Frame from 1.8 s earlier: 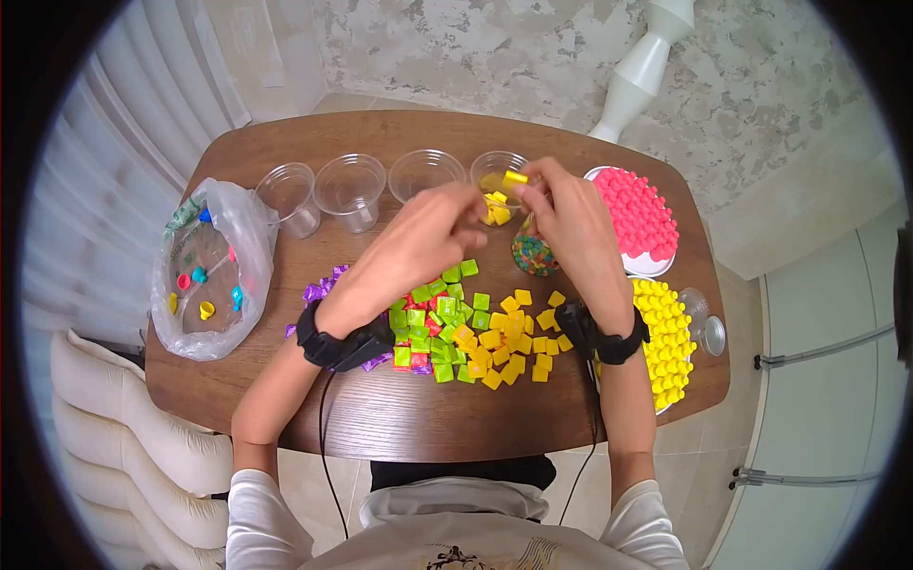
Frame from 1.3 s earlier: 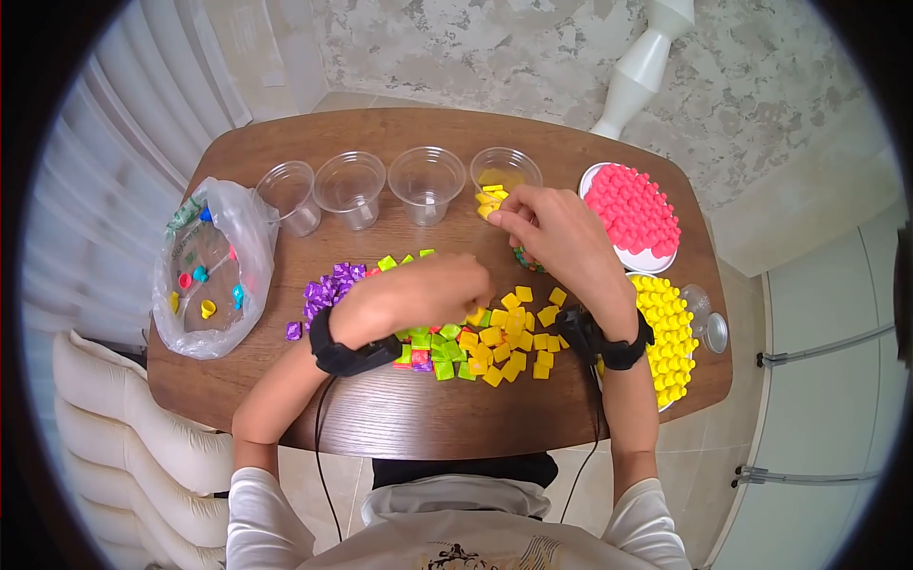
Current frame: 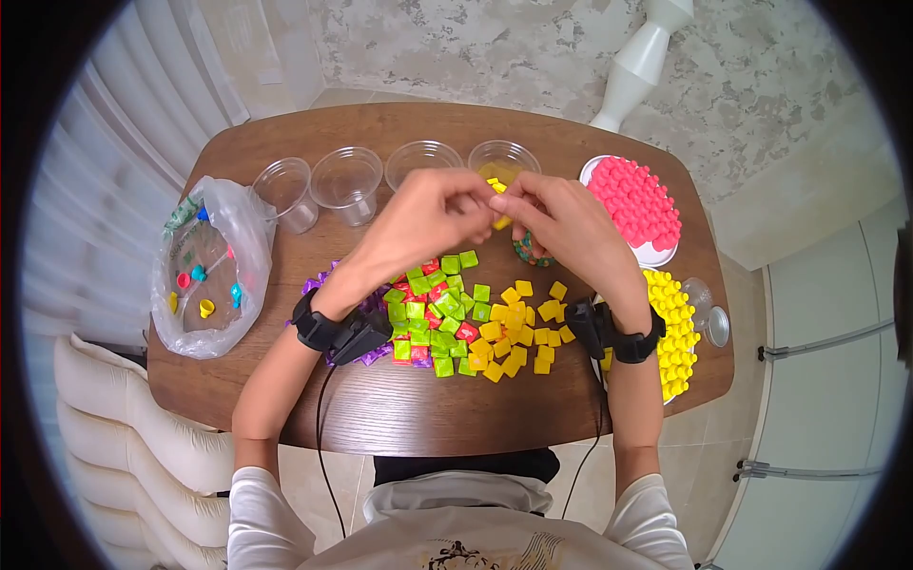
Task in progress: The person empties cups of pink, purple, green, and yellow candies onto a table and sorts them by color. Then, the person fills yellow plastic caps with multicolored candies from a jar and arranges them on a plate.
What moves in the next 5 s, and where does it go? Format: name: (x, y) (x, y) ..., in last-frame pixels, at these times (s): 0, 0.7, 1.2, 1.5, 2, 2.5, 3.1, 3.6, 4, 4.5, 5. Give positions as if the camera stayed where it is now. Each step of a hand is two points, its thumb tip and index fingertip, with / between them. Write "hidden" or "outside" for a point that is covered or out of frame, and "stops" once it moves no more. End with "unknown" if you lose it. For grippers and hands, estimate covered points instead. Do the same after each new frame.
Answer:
yellow square candy: (499, 312) (507, 244) (511, 192) hidden hidden hidden hidden hidden hidden hidden hidden
yellow square candy: hidden hidden (497, 311) (501, 311) (498, 232) (511, 161) hidden hidden hidden hidden hidden
yellow square candy: hidden hidden hidden hidden (506, 315) (506, 315) (508, 281) (511, 168) hidden hidden hidden
yellow square candy: hidden hidden (480, 345) (480, 345) (480, 345) (480, 345) (480, 345) (480, 345) (489, 286) (500, 206) hidden
left hand: (489, 223)/(495, 219) (484, 329)/(490, 318) (489, 219)/(488, 212) (498, 315)/(507, 302) (494, 249)/(504, 240) (485, 222)/(487, 205) (484, 290)/(488, 284) (479, 238)/(479, 232) (482, 351)/(487, 331) (479, 211)/(483, 212) (506, 349)/(497, 327)
right hand: (500, 203)/(518, 221) (507, 185)/(529, 178) (501, 207)/(510, 205) (517, 173)/(531, 154) (512, 198)/(525, 200) (521, 171)/(532, 165) (508, 198)/(519, 199) (521, 168)/(523, 170) (512, 176)/(525, 161) (497, 217)/(509, 227) (518, 175)/(542, 146)

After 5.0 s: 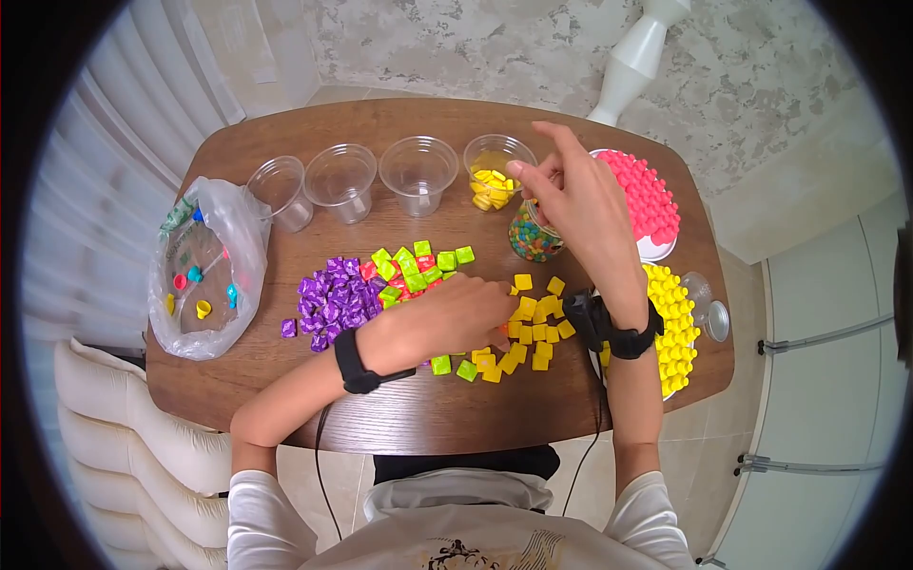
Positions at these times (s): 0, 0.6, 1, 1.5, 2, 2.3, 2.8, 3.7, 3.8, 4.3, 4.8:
orange square candy: (502, 329) (489, 224) (510, 170) (481, 188) stops
yellow square candy: (484, 326) (484, 326) (484, 326) (485, 328) (491, 209) (510, 158) hidden hidden hidden hidden hidden
yellow square candy: (502, 309) (502, 309) (502, 309) (502, 309) (502, 309) (502, 309) (501, 273) (498, 207) (501, 190) hidden hidden
left hand: (504, 345)/(494, 323) (496, 228)/(481, 223) (473, 246)/(479, 234) (481, 329)/(494, 313) (489, 226)/(485, 213) (480, 210)/(486, 187) (497, 318)/(501, 298) (491, 204)/(499, 197) (487, 193)/(496, 184) (496, 304)/(504, 289) (493, 310)/(493, 297)
right hand: (513, 169)/(537, 139) (503, 216)/(512, 220) (525, 161)/(536, 144) (510, 176)/(523, 149) (507, 205)/(518, 208) (525, 165)/(526, 168) (513, 164)/(525, 150) (507, 192)/(522, 191) (497, 199)/(510, 205) (523, 164)/(533, 150) (510, 172)/(522, 166)

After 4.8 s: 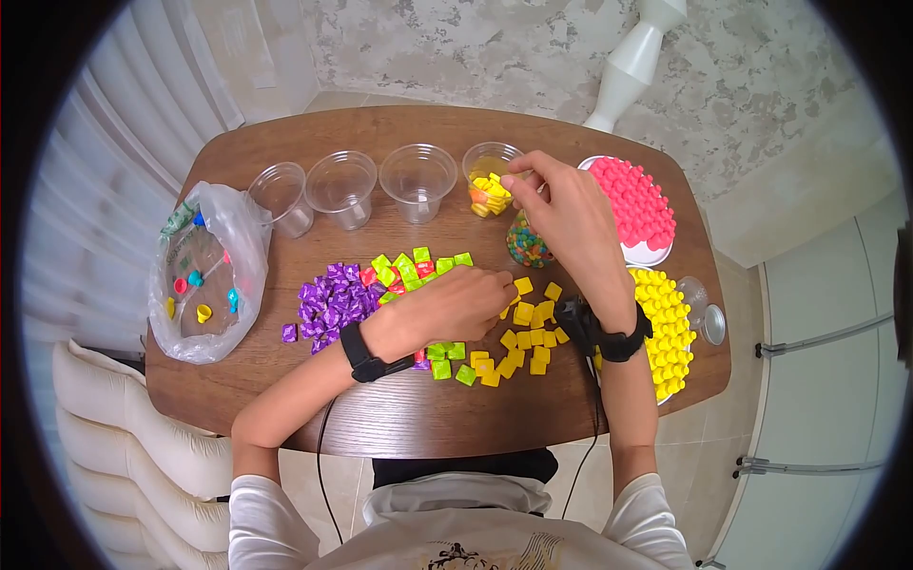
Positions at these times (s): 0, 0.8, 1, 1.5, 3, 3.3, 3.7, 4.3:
yellow square candy: (504, 311) (512, 175) (516, 173) hidden hidden hidden hidden hidden
yellow square candy: (509, 339) (509, 339) (509, 339) (509, 339) hidden (496, 203) (514, 164) hidden
left hand: (492, 315)/(492, 302) (489, 211)/(498, 201) (498, 250)/(510, 233) (492, 302)/(499, 292) (492, 342)/(510, 330) (490, 211)/(492, 205) (487, 226)/(496, 207) (491, 328)/(522, 311)
right hand: (509, 180)/(520, 174) (515, 187)/(525, 187) (533, 160)/(544, 147) (512, 175)/(524, 166) (514, 179)/(522, 165) (514, 190)/(526, 197) (532, 150)/(537, 142) (514, 172)/(522, 166)

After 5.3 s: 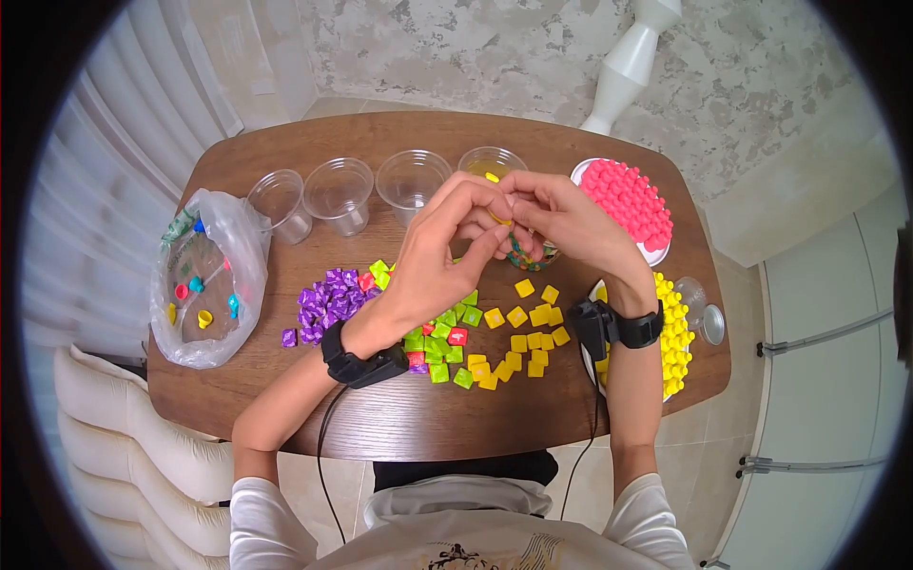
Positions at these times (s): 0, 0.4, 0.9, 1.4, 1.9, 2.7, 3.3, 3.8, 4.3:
yellow square candy: (501, 219) (523, 169) hidden hidden hidden hidden hidden hidden hidden
yellow square candy: (494, 318) (494, 318) (500, 322) (496, 224) (513, 152) hidden hidden hidden hidden
yellow square candy: (516, 316) (516, 316) (516, 316) (516, 316) (516, 316) (488, 178) hidden hidden hidden
yellow square candy: (539, 315) (539, 315) (539, 315) (539, 315) (539, 315) (513, 248) (489, 192) (501, 187) hidden
left hand: (500, 234)/(507, 213) (473, 200)/(466, 172) (492, 335)/(500, 317) (489, 240)/(483, 235) (499, 267)/(497, 260) (494, 334)/(514, 313) (472, 200)/(477, 184) (484, 223)/(482, 216) (507, 301)/(540, 284)
right hand: (500, 200)/(493, 215) (542, 159)/(540, 162) (509, 173)/(519, 148) (505, 204)/(519, 199) (526, 157)/(537, 146) (499, 178)/(508, 172) (503, 190)/(511, 199) (513, 169)/(521, 169) (560, 212)/(553, 217)

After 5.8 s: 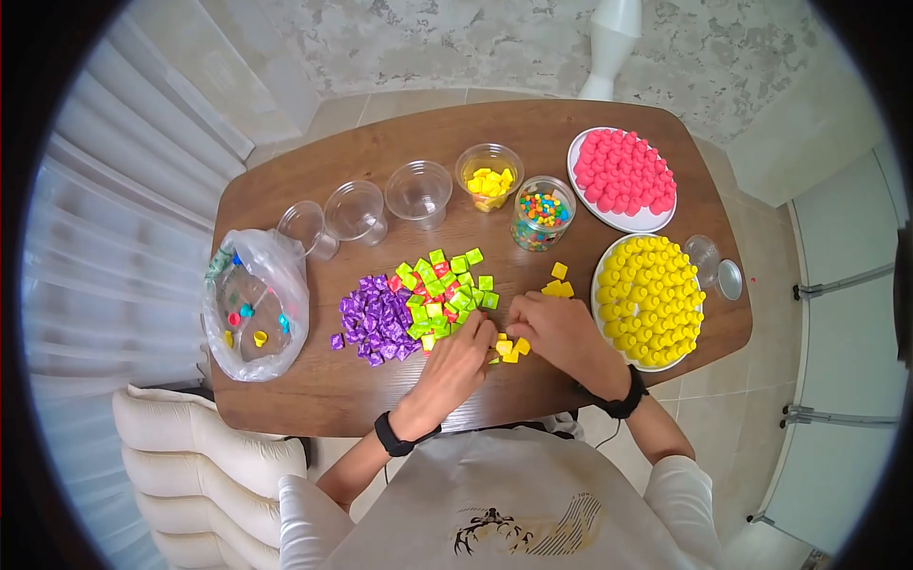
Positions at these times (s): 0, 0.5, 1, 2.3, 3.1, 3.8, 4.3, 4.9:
yellow square candy: (521, 346) (507, 331) (478, 182) hidden hidden hidden hidden hidden
yellow square candy: hidden hidden (520, 346) hidden (506, 225) hidden hidden hidden
left hand: (492, 354)/(491, 340) (493, 348)/(493, 330) (492, 351)/(494, 330) (504, 373)/(512, 354) (502, 336)/(498, 310) (515, 362)/(523, 338) (508, 321)/(495, 296) (536, 345)/(530, 328)
right hand: (513, 328)/(522, 319) (514, 337)/(512, 318) (488, 189)/(494, 169) (498, 239)/(501, 206) (496, 242)/(503, 237) (526, 293)/(527, 275) (502, 314)/(513, 307) (503, 232)/(512, 213)

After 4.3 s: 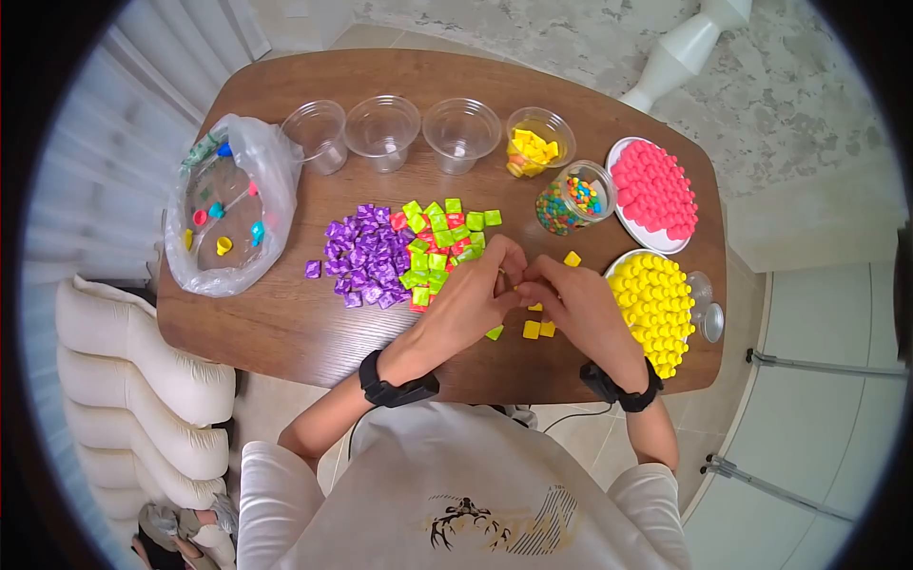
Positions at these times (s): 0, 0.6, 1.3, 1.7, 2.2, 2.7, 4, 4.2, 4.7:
yellow square candy: hidden hidden (545, 296) (532, 264) hidden hidden hidden hidden hidden
yellow square candy: hidden hidden hidden (540, 299) (555, 280) (534, 254) hidden hidden hidden
left hand: (522, 297)/(517, 266) (534, 329)/(534, 310) (525, 322)/(534, 310) (522, 275)/(521, 245) (537, 307)/(539, 286) (524, 261)/(528, 245) (541, 310)/(561, 293) (538, 310)/(556, 291) (567, 302)/(575, 286)
right hand: (521, 288)/(532, 285) (558, 204)/(567, 187) (555, 285)/(558, 269) (540, 267)/(544, 260) (550, 209)/(555, 197) (532, 267)/(545, 262) (551, 327)/(573, 315) (549, 321)/(569, 318) (573, 299)/(571, 296)

